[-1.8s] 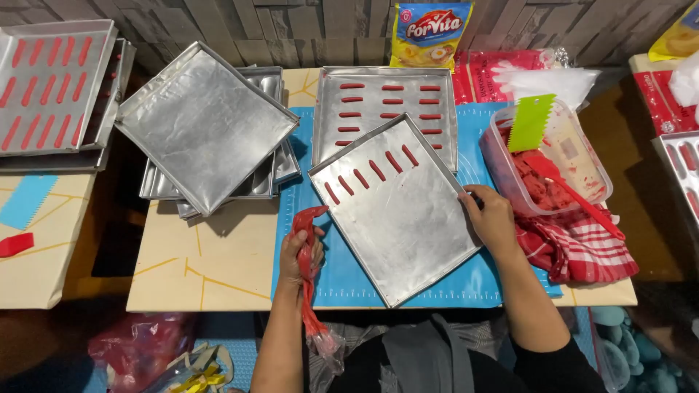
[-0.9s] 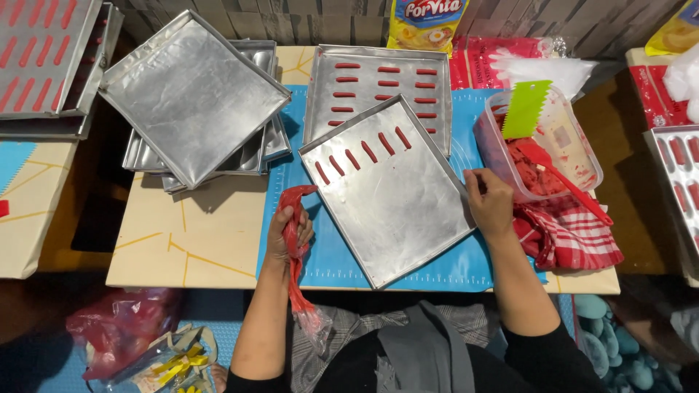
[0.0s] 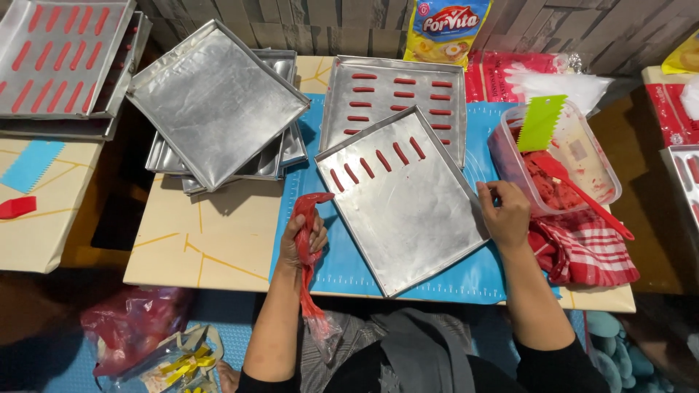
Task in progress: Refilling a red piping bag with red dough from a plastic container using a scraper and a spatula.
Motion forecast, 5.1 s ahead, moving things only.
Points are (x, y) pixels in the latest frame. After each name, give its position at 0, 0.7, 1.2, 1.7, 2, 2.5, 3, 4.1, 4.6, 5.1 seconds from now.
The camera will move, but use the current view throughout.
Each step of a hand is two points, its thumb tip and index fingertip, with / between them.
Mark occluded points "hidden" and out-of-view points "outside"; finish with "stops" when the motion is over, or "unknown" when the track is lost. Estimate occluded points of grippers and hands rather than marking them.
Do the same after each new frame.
red piping bag: (305, 223) (306, 220) (321, 218) (370, 204) (377, 195) (398, 210) (373, 215) (363, 201) (362, 215) (403, 232)
left hand: (301, 215)/(312, 230) (303, 217)/(316, 226) (328, 221)/(332, 214) (390, 200)/(382, 194) (402, 192)/(386, 180) (433, 209)/(443, 206) (408, 212)/(401, 243) (388, 195)/(371, 190) (344, 181)/(359, 181) (402, 208)/(399, 210)
right hand: (478, 184)/(484, 192) (484, 181)/(489, 189) (487, 186)/(488, 193) (422, 239)/(403, 241) (393, 254)/(393, 244) (413, 240)/(416, 233) (409, 260)/(416, 287) (410, 268)/(418, 296) (445, 269)/(435, 296) (486, 255)/(446, 283)

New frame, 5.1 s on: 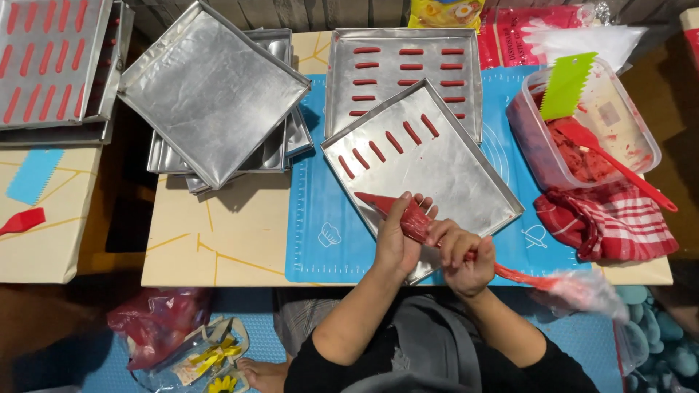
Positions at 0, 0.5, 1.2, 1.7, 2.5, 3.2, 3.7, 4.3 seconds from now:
left hand: (407, 194)/(405, 195) (404, 196)/(403, 210) (416, 207)/(419, 214) (409, 203)/(408, 214) (396, 193)/(398, 207) (389, 192)/(394, 209) stops
right hand: (499, 240)/(458, 269) (480, 230)/(456, 266) (488, 251)/(449, 276) (462, 254)/(434, 275) (468, 239)/(442, 270) (464, 233)/(443, 267) stops

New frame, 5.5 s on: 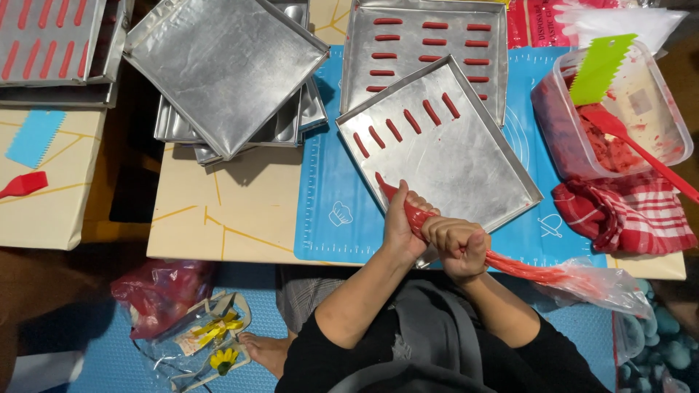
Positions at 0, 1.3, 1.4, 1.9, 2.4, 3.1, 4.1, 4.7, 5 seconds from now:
red piping bag: (416, 216) (420, 224) (420, 224) (423, 227) (423, 228) (428, 225) (356, 204) (338, 208) (337, 208)
red spatula: (641, 152) (641, 152) (641, 152) (641, 152) (641, 152) (641, 152) (641, 152) (653, 138) (693, 127)
left hand: (400, 182)/(406, 204) (405, 188)/(410, 215) (405, 189)/(410, 215) (407, 192)/(413, 219) (406, 193)/(412, 218) (418, 195)/(419, 217) (378, 214)/(372, 192) (357, 216)/(356, 203) (357, 217)/(354, 203)
right hand: (490, 226)/(463, 261) (499, 238)/(470, 269) (500, 239)/(471, 269) (503, 246)/(473, 273) (503, 245)/(473, 273) (508, 218)/(482, 257) (606, 200)/(618, 198) (655, 159)/(671, 148) outside

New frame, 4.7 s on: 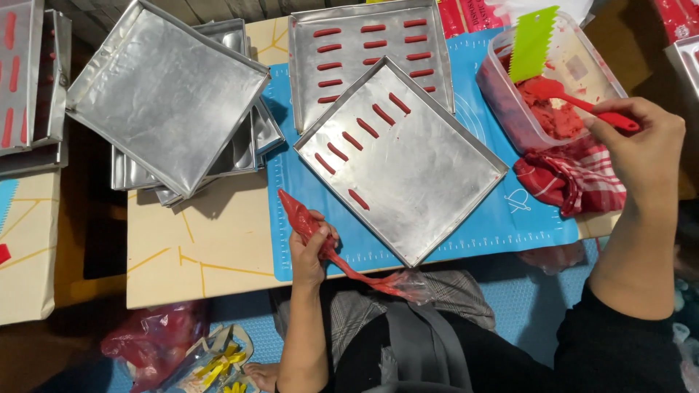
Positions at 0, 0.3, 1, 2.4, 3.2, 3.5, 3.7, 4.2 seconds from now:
red piping bag: (306, 225) (304, 225) (305, 229) (303, 227) (321, 225) (342, 220) (337, 216) (320, 214)
red spatula: (584, 105) (617, 88) (627, 107) (417, 176) (583, 109) (578, 130) (604, 116) (614, 115)
left hand: (326, 229)/(322, 216) (326, 230)/(321, 216) (326, 235)/(322, 221) (323, 231)/(319, 220) (339, 236)/(339, 213) (360, 236)/(357, 204) (354, 233)/(350, 203) (337, 229)/(335, 198)
right hand: (592, 123)/(603, 110) (694, 85)/(674, 87) (667, 109)/(656, 103) (450, 153)/(447, 155) (648, 135)/(624, 117) (637, 170)/(632, 156) (650, 141)/(644, 134) (673, 130)/(643, 119)

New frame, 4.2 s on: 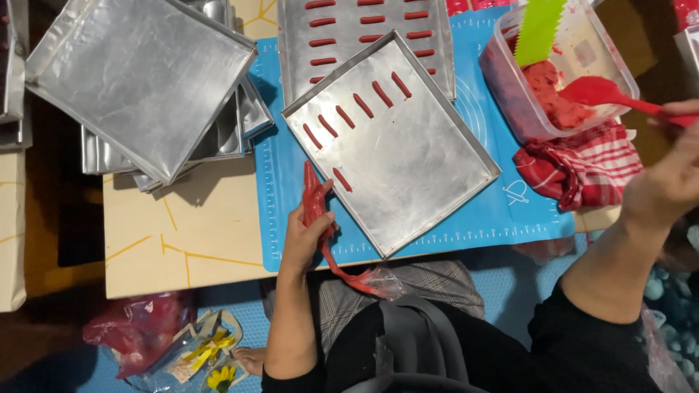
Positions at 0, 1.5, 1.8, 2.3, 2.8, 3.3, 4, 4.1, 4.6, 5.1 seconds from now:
red piping bag: (315, 203) (310, 203) (312, 200) (312, 202) (312, 201) (354, 190) (396, 200) stops
red spatula: (636, 105) (411, 161) (443, 141) (615, 105) (606, 103) (576, 115) stops
left hand: (332, 220)/(330, 186) (328, 210)/(329, 208) (326, 215)/(331, 196) (327, 218)/(330, 189) (327, 217)/(329, 186) (373, 193)/(372, 169) (394, 168)/(397, 179) (390, 165)/(397, 177) (372, 162)/(386, 184) (368, 163)/(383, 189)
right hand: outside/(666, 109) (456, 130)/(459, 131) (498, 117)/(501, 117) (650, 104)/(659, 105) (654, 111)/(665, 99) (500, 185)/(493, 181) (412, 214)/(417, 233) (412, 212)/(417, 233) (404, 211)/(413, 232) (402, 211)/(412, 234)

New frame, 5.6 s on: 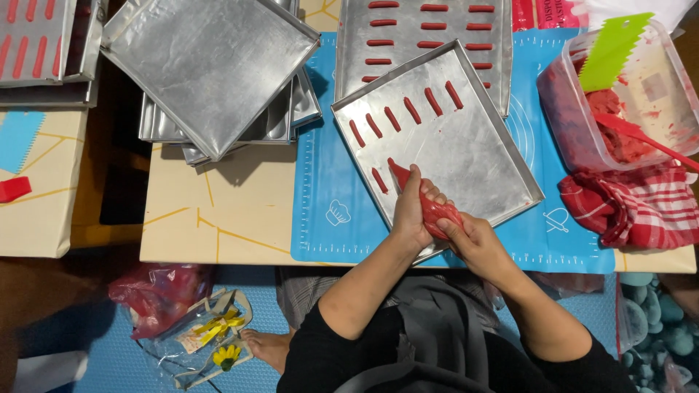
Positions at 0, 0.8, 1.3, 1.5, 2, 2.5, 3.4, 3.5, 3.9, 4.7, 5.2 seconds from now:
red piping bag: (430, 206) (434, 211) (436, 216) (437, 217) (440, 221) (440, 222) (452, 223) (452, 220) (448, 198) stops
left hand: (409, 165)/(419, 193) (412, 168)/(422, 198) (415, 171)/(424, 201) (418, 173)/(425, 203) (420, 176)/(426, 207) (421, 178)/(427, 207) (430, 183)/(442, 194) (434, 180)/(446, 188) (424, 155)/(437, 167) stops
right hand: (437, 217)/(446, 242) (442, 219)/(452, 244) (446, 224)/(454, 248) (447, 224)/(455, 249) (449, 230)/(458, 254) (448, 230)/(459, 255) (460, 237)/(461, 257) (459, 232)/(463, 255) (451, 210)/(458, 230) (451, 205)/(452, 222) (452, 208)/(453, 224)

